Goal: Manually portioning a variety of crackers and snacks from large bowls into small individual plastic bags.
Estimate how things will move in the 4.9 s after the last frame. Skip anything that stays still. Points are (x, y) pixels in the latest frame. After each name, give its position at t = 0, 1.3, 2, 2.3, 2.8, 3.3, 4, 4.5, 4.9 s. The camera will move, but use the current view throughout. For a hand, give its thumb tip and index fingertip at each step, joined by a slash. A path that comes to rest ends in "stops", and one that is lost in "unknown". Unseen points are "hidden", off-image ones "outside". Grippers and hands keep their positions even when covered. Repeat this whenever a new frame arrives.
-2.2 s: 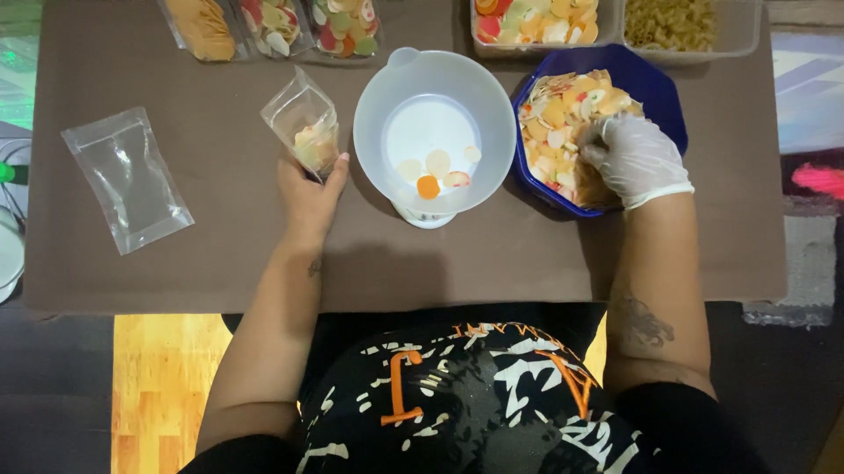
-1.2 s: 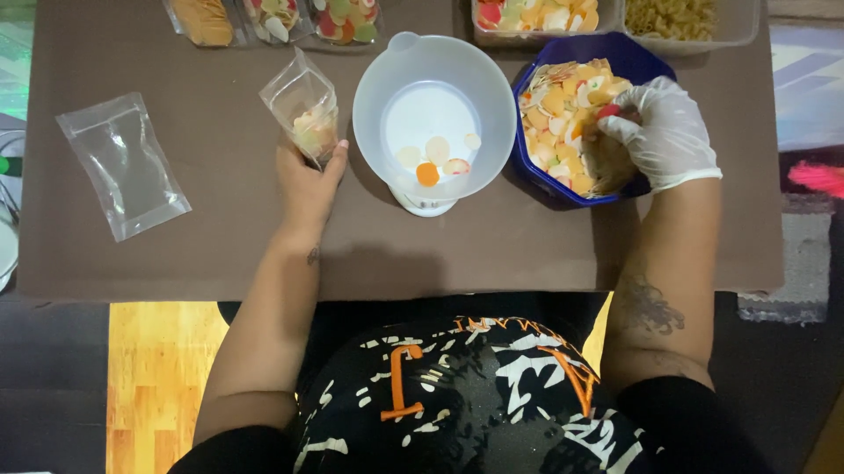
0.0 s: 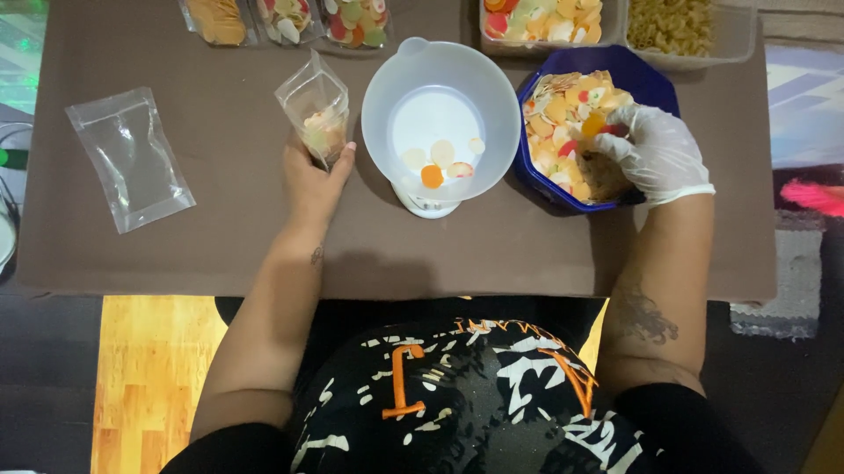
round red cracker: (611, 130) (464, 134) stops
right hand: (599, 140)/(607, 129) (602, 121)/(585, 120) (577, 150)/(572, 142) (613, 113)/(609, 95) (479, 139)/(460, 119) (581, 133)/(581, 94) (594, 134)/(595, 131) (635, 131)/(619, 122) (590, 102)/(552, 102)

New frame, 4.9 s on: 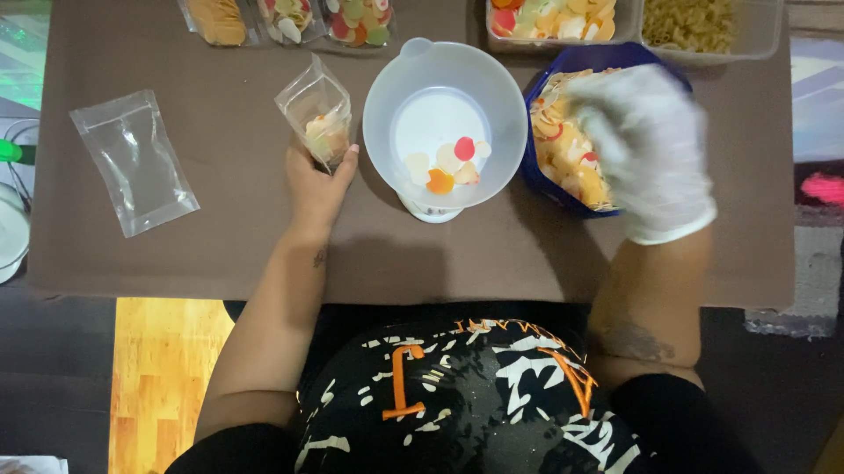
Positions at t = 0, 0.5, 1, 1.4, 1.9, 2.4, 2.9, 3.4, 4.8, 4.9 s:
right hand: (600, 105)/(561, 105) (556, 114)/(545, 94) (575, 177)/(572, 138) (622, 129)/(618, 113) (563, 171)/(579, 141) (604, 132)/(600, 123) (573, 161)/(573, 150) (625, 138)/(621, 132) (584, 167)/(588, 153) (587, 159)/(590, 151)

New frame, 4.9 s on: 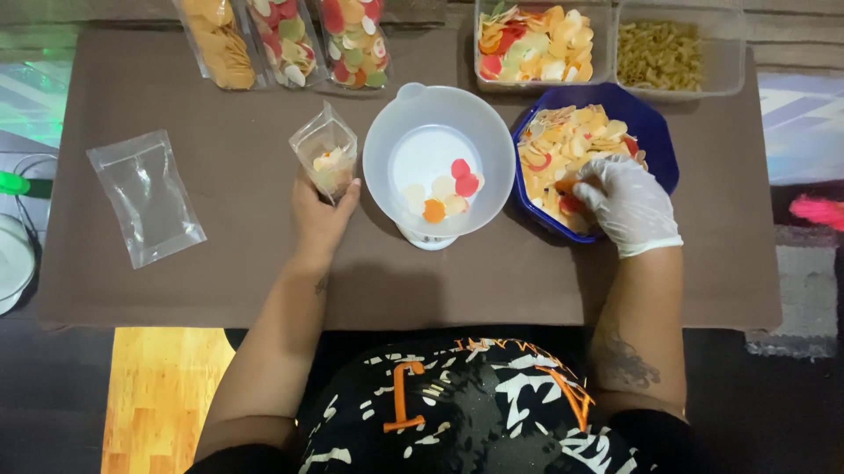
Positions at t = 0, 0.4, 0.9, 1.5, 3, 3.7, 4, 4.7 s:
right hand: (574, 188)/(577, 181) (536, 143)/(526, 130) (462, 189)/(456, 176) (625, 147)/(626, 128) (555, 167)/(552, 145) (559, 169)/(553, 158) (592, 173)/(578, 138) (534, 172)/(525, 143)

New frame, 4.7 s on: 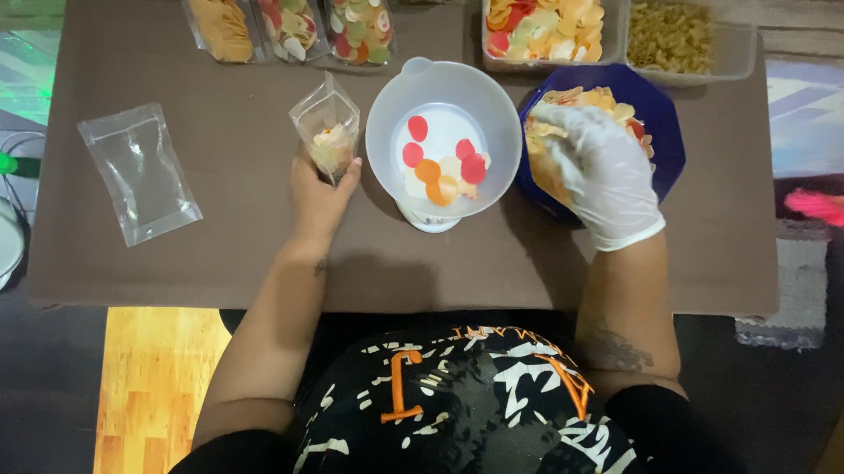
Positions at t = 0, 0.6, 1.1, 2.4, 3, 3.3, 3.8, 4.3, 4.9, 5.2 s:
clear plastic pouch partly filled with crackers: (327, 129) (325, 128) (322, 128) (272, 129) (295, 126) (296, 127) (314, 123) (340, 125) stops
left hand: (362, 157)/(327, 138) (360, 157)/(323, 136) (360, 155)/(322, 133) (342, 153)/(305, 137) (346, 155)/(313, 141) (347, 155)/(313, 141) (357, 159)/(322, 142) (358, 158)/(316, 135) (358, 165)/(330, 149) (362, 170)/(334, 151)
right hand: (540, 153)/(531, 123) (542, 179)/(544, 157) (535, 159)/(539, 154) (576, 136)/(579, 95) (572, 192)/(561, 178) (590, 158)/(585, 143) (548, 124)/(526, 109) (461, 156)/(447, 139) (381, 55)/(390, 64) (305, 66)/(331, 92)

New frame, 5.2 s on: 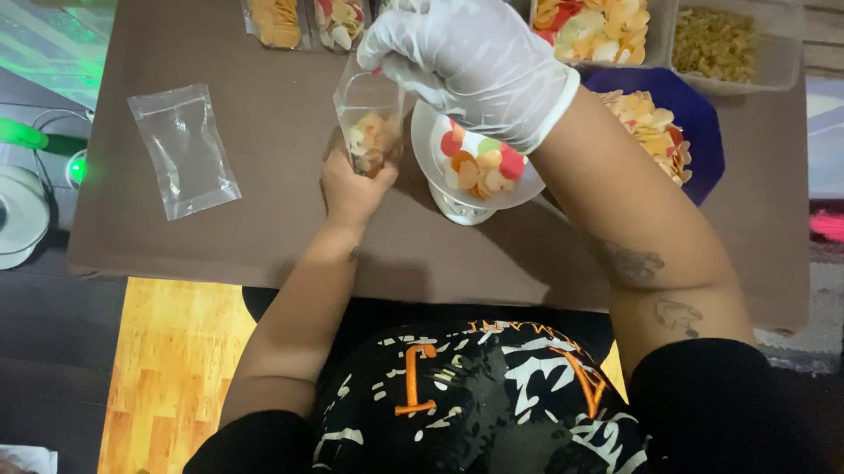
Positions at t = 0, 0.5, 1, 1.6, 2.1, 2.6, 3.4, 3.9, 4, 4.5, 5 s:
clear plastic pouch partly filled with crackers: (369, 116) (370, 115) (363, 114) (376, 121) (372, 126) (348, 121) (362, 123) (364, 125) (359, 122) (314, 116) (355, 118)
left hand: (392, 162)/(365, 141) (397, 156)/(363, 135) (383, 148)/(359, 137) (390, 155)/(365, 143) (386, 158)/(363, 148) (367, 148)/(361, 149) (379, 151)/(359, 147) (379, 153)/(363, 152) (373, 149)/(362, 143) (348, 134)/(333, 130) (382, 152)/(355, 150)
right hand: (364, 49)/(387, 75) (487, 88)/(466, 69) (505, 168)/(519, 150) (525, 89)/(516, 82) (447, 72)/(397, 63) (511, 146)/(522, 129) (490, 98)/(487, 91) (409, 55)/(382, 37) (429, 44)/(405, 13) (461, 134)/(444, 121) (479, 142)/(471, 131)

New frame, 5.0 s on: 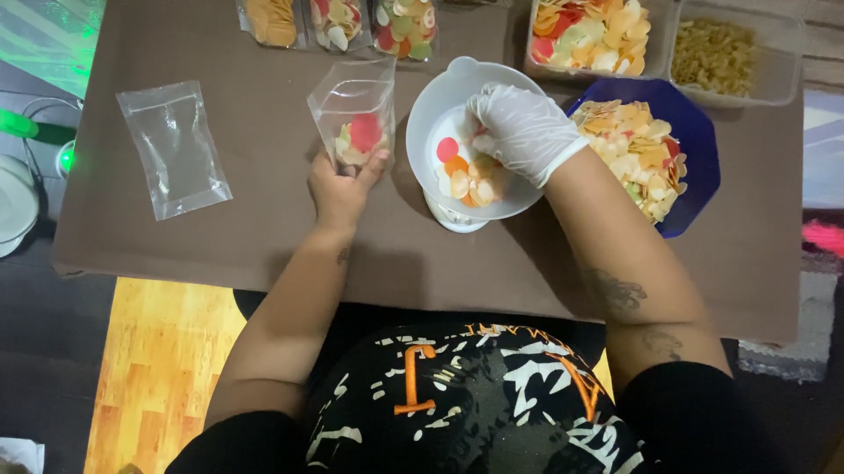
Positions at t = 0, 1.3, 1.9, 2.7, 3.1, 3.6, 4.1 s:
clear plastic pouch partly filled with crackers: (356, 118) (365, 125) (366, 125) (370, 128) (371, 128) (313, 114) (363, 124)
left hand: (383, 154)/(355, 151) (382, 159)/(352, 148) (386, 153)/(358, 152) (390, 159)/(360, 167) (390, 160)/(360, 165) (329, 141)/(329, 129) (392, 163)/(353, 137)
right hand: (481, 146)/(474, 135) (489, 155)/(470, 141) (479, 181)/(466, 158) (436, 66)/(406, 64) (446, 59)/(442, 65) (500, 198)/(477, 155) (483, 165)/(479, 156)

